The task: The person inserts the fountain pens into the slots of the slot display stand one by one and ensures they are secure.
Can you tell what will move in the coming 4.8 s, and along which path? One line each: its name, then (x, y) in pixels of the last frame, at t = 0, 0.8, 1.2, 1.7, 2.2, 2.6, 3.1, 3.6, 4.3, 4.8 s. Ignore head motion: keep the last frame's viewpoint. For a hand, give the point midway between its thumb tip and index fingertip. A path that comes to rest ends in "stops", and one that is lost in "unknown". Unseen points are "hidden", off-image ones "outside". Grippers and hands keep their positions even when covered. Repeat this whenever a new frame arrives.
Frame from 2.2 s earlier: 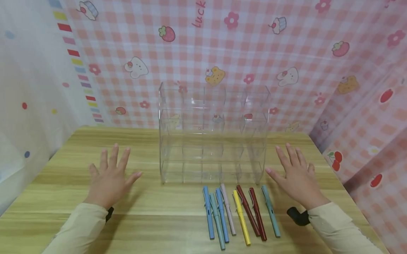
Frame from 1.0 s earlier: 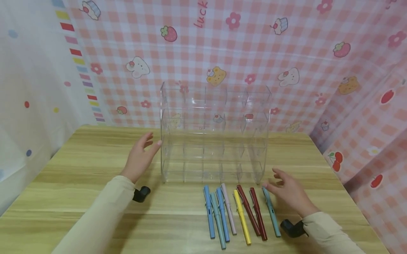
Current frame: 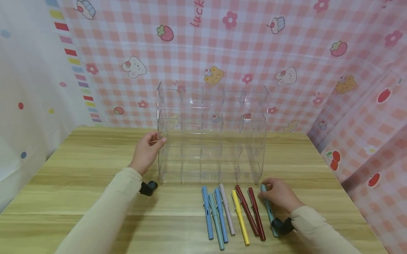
teal fountain pen: (270, 211) (275, 199) (285, 177) (285, 149) (275, 116) (269, 97) (258, 81) (245, 79) (229, 87) (225, 89)
right hand: (257, 187) (268, 173) (283, 152) (291, 127) (287, 100) (284, 83) (276, 72) (260, 72) (239, 78) (235, 80)

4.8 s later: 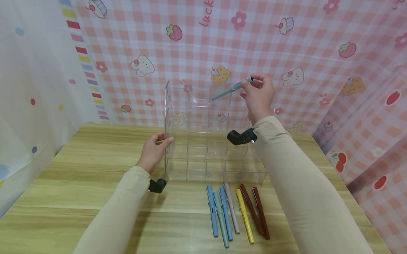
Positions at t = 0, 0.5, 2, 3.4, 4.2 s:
right hand: (243, 80) (242, 81) (283, 132) (260, 183) (251, 189)

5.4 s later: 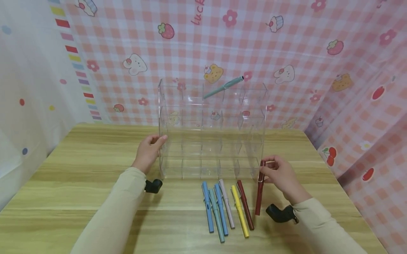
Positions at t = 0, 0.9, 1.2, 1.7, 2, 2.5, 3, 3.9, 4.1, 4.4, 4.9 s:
dark red fountain pen: (260, 188) (263, 134) (266, 112) (272, 86) (271, 79) (261, 81) (249, 84) (246, 87) stops
right hand: (257, 162) (274, 117) (282, 99) (291, 78) (289, 73) (276, 74) (260, 78) (257, 80) (257, 80) (257, 81) (264, 83)

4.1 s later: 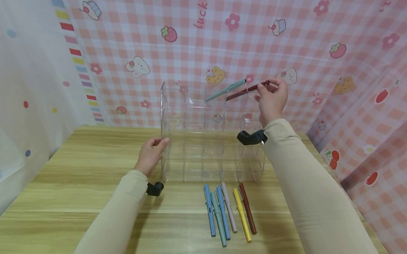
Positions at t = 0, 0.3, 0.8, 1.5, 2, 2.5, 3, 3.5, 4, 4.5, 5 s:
right hand: (260, 83) (260, 84) (266, 86) (276, 119) (268, 144) (255, 165) (248, 177) (242, 182) (239, 184) (237, 186) (237, 187)

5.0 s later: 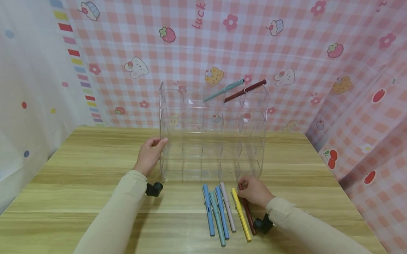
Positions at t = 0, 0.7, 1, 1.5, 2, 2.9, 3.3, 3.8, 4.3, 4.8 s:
dark red fountain pen: (247, 209) (252, 202) (252, 191) (252, 160) (247, 130) (239, 107) (231, 111) (226, 114) (224, 116) (223, 117)
right hand: (236, 186) (243, 177) (247, 165) (257, 139) (260, 115) (252, 100) (243, 104) (237, 106) (234, 108) (234, 109)

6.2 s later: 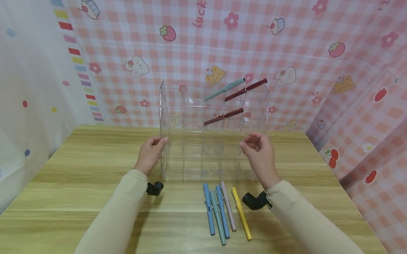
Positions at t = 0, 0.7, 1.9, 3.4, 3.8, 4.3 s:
yellow fountain pen: (242, 213) (242, 213) (242, 213) (243, 188) (251, 161) (262, 132)
right hand: (242, 138) (235, 170) (230, 189) (239, 162) (255, 140) (275, 120)

